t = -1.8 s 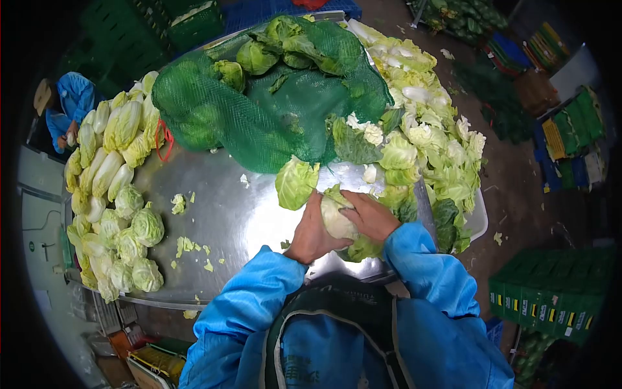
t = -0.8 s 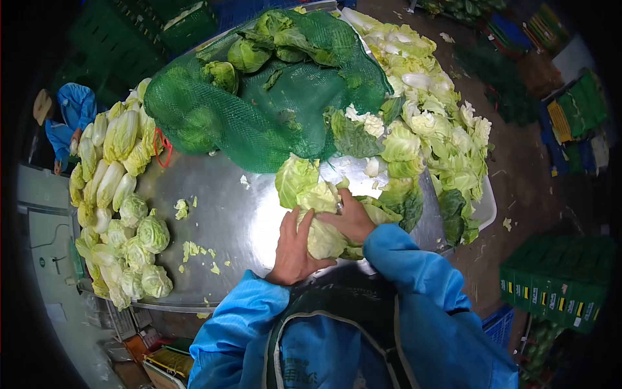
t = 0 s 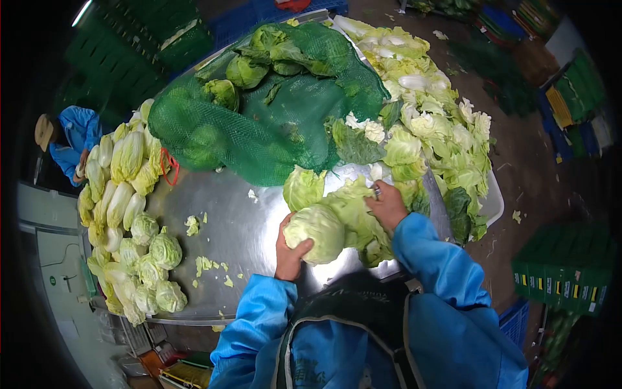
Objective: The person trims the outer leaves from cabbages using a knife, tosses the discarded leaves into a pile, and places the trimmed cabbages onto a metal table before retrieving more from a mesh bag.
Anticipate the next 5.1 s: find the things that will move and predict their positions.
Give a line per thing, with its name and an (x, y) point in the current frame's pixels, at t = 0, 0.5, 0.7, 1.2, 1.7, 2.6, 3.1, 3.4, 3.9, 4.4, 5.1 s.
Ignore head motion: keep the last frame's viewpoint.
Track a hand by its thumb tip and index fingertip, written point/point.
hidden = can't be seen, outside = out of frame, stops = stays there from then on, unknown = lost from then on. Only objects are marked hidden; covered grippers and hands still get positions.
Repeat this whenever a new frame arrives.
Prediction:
trimming knife: (376, 191) (353, 193) (341, 194) (354, 204) (348, 202) (365, 181) (375, 169) (330, 240) (330, 223) (330, 206) (397, 177)
pale round cabbage: (315, 234) (319, 216) (322, 225) (333, 210) (335, 204) (310, 233) (304, 236) (227, 241) (180, 280) stops
bunch of loose cabbage leaves: (362, 219) (378, 204) (378, 204) (378, 204) (378, 204) (378, 204) (350, 210) (362, 202) (435, 150) (442, 156) (442, 156)
left hand: (310, 241)/(299, 214) (280, 212)/(320, 203) (291, 221)/(326, 222) (344, 229)/(309, 198) (355, 224)/(317, 195) (287, 228)/(297, 220) (307, 240)/(317, 227) (203, 247)/(218, 234) (177, 277)/(163, 286) (204, 164)/(188, 151) (268, 93)/(251, 73)
right hand: (364, 199)/(370, 192) (335, 228)/(340, 194) (339, 222)/(341, 209) (355, 220)/(364, 202) (359, 218)/(363, 194) (417, 168)/(425, 157) (363, 194)/(361, 198) (334, 255)/(337, 254) (406, 189)/(409, 192) (335, 227)/(338, 227) (390, 195)/(390, 198)

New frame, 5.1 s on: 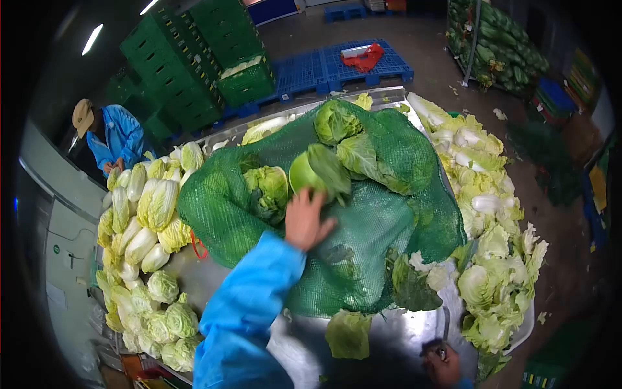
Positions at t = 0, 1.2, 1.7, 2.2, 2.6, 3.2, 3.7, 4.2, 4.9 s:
trimming knife: (445, 333) hidden (429, 346) (404, 379) (401, 379) hidden hidden (370, 375) (414, 339)
round green cabbage: (317, 173) (374, 336) (367, 351) (367, 367) (384, 367) (381, 374) (347, 375) (358, 377) (355, 370)
large dark veined cabbage leaf: hidden (380, 332) (433, 301) stops
left hand: (330, 211)/(312, 180) (376, 357)/(351, 323) (363, 377)/(350, 342) outside/(346, 354) outside/(369, 356) outside/(369, 368) (341, 388)/(319, 366) (349, 386)/(337, 355) (349, 384)/(331, 349)
right hand: (432, 351)/(430, 352) (402, 341)/(409, 328) (418, 350)/(429, 339) outside/(405, 381) outside/(404, 384) (393, 380)/(397, 371) (389, 387)/(394, 370) outside/(393, 363) (417, 353)/(410, 348)

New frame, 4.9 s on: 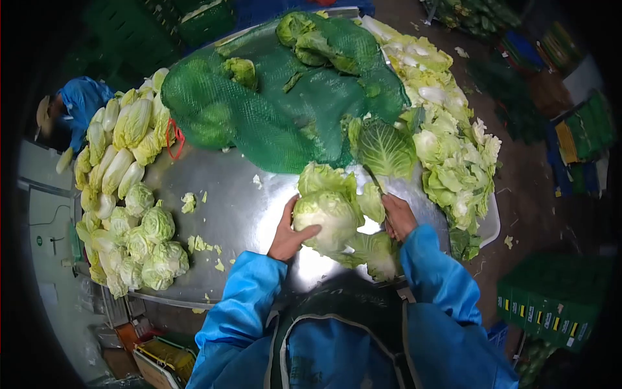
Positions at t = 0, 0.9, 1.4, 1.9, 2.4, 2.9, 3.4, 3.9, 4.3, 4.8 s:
trimming knife: (377, 185) hidden hidden hidden hidden (352, 203) (342, 213) (332, 222) (356, 185) (385, 183)
round green cabbage: (326, 220) (339, 207) (338, 210) (350, 212) (343, 216) (344, 210) (325, 230) (332, 217) (343, 216) (339, 236)
bunch of pale green cabbage leaves: (369, 243) (369, 243) (372, 215) (364, 229) (364, 229) (364, 229) (365, 212) (360, 219) (360, 219) (363, 207)
left hand: (322, 227)/(300, 196) (347, 223)/(316, 193) (347, 227)/(314, 189) (354, 233)/(324, 190) (350, 236)/(319, 200) (351, 234)/(324, 192) (337, 239)/(304, 212) (353, 237)/(319, 203) (355, 241)/(324, 203) (346, 263)/(323, 217)
right hand: (383, 199)/(375, 199) (362, 200)/(364, 182) (391, 213)/(393, 208) (375, 197)/(375, 184) (408, 216)/(413, 200) (368, 207)/(368, 189) (389, 216)/(389, 205) (351, 233)/(351, 200) (360, 199)/(359, 189) (367, 203)/(370, 199)

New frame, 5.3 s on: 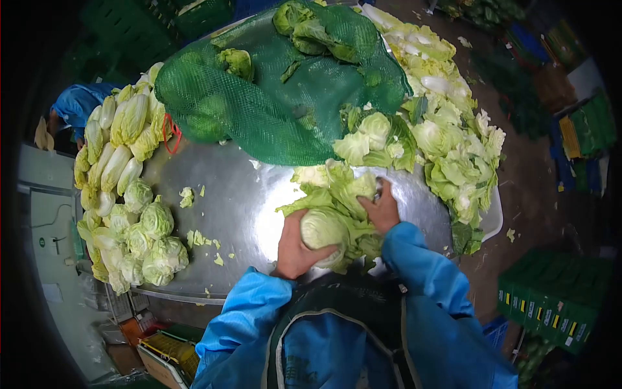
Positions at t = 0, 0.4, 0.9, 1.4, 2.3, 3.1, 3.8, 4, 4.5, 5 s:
trimming knife: (378, 190) (341, 205) (352, 199) (373, 175) hidden (362, 206) (374, 192) (368, 192) (310, 212) (294, 209)
round green cabbage: (324, 231) (322, 229) (321, 231) (301, 235) (314, 222) (309, 240) (326, 239) (324, 233) (274, 257) (166, 250)
left hand: (333, 247)/(307, 210) (325, 249)/(303, 208) (328, 250)/(303, 209) (287, 233)/(285, 211) (281, 217)/(317, 216) (335, 226)/(335, 198) (308, 252)/(299, 175) (297, 257)/(288, 212) (283, 293)/(234, 245) (178, 275)/(143, 247)
right hand: (356, 203)/(373, 185) (335, 235)/(348, 210) (343, 215)/(349, 207) (361, 203)/(374, 179) (346, 235)/(350, 194) (342, 219)/(344, 203) (362, 231)/(346, 209) (363, 230)/(343, 209) (301, 264)/(295, 219) (285, 241)/(286, 230)

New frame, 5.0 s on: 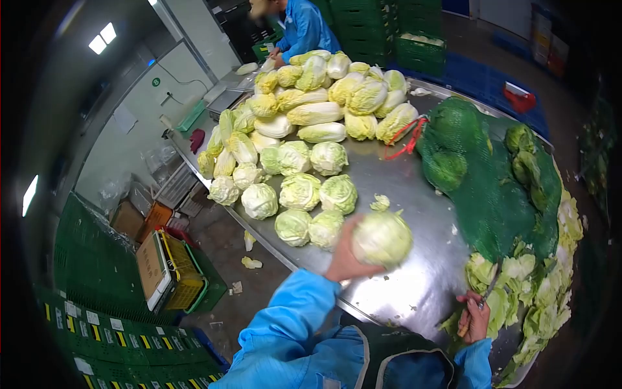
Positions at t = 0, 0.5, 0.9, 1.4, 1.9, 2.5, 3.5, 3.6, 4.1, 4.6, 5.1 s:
trimming knife: (491, 285) (480, 300) (461, 311) hidden hidden hidden (506, 301) (505, 302) (531, 289) (516, 272) (497, 321)
round green cabbage: (381, 239) (256, 158) (264, 166) stops
yellowish green cabbage: (483, 147) (483, 147) (483, 147) (483, 147) (483, 147) (483, 147) (516, 186) (510, 188) (511, 226) (481, 277) (478, 291)
leafy green cabbage: (527, 167) (527, 167) (527, 167) (527, 167) (531, 169) (515, 191) stops
bunch of pale green cabbage leaves: (496, 297) (496, 297) (496, 297) (501, 296) (527, 292) stops
left hand: (382, 268)/(359, 216) (266, 170)/(239, 152) (266, 171)/(244, 153) (465, 161)/(463, 143) (534, 179)/(537, 153) (515, 172)/(512, 154) (518, 197)/(525, 178) (516, 184)/(517, 163) (501, 250)/(512, 235) (462, 300)/(471, 275) (477, 302)/(474, 265)
right hand: (470, 301)/(468, 294) (461, 309)/(460, 309) (457, 306)/(456, 306) (471, 308)/(464, 313) (503, 327)/(500, 327) (498, 321)/(492, 321) (499, 318)/(495, 317) (497, 320)/(494, 318) (519, 297)/(516, 296) (507, 278)/(501, 275) (487, 318)/(493, 313)

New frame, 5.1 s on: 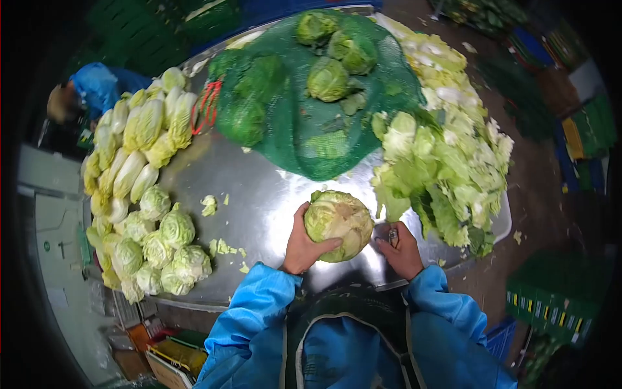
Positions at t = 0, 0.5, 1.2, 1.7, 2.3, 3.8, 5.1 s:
trimming knife: (393, 234) (392, 245) (383, 226) (375, 210) hidden hidden hidden
yellowish green cabbage: (337, 225) (371, 216) (372, 218) (334, 232) (317, 226) (318, 222) (315, 212)
left hand: (340, 241)/(311, 203) (382, 239)/(358, 191) (369, 234)/(355, 187) (330, 239)/(306, 209) (313, 231)/(295, 208) (319, 222)/(300, 202) (326, 230)/(291, 203)
right hand: (375, 241)/(381, 229) (388, 255)/(395, 245) (387, 236)/(389, 227) (380, 228)/(379, 223) (347, 208)/(349, 195) (340, 218)/(340, 189) (340, 206)/(344, 187)

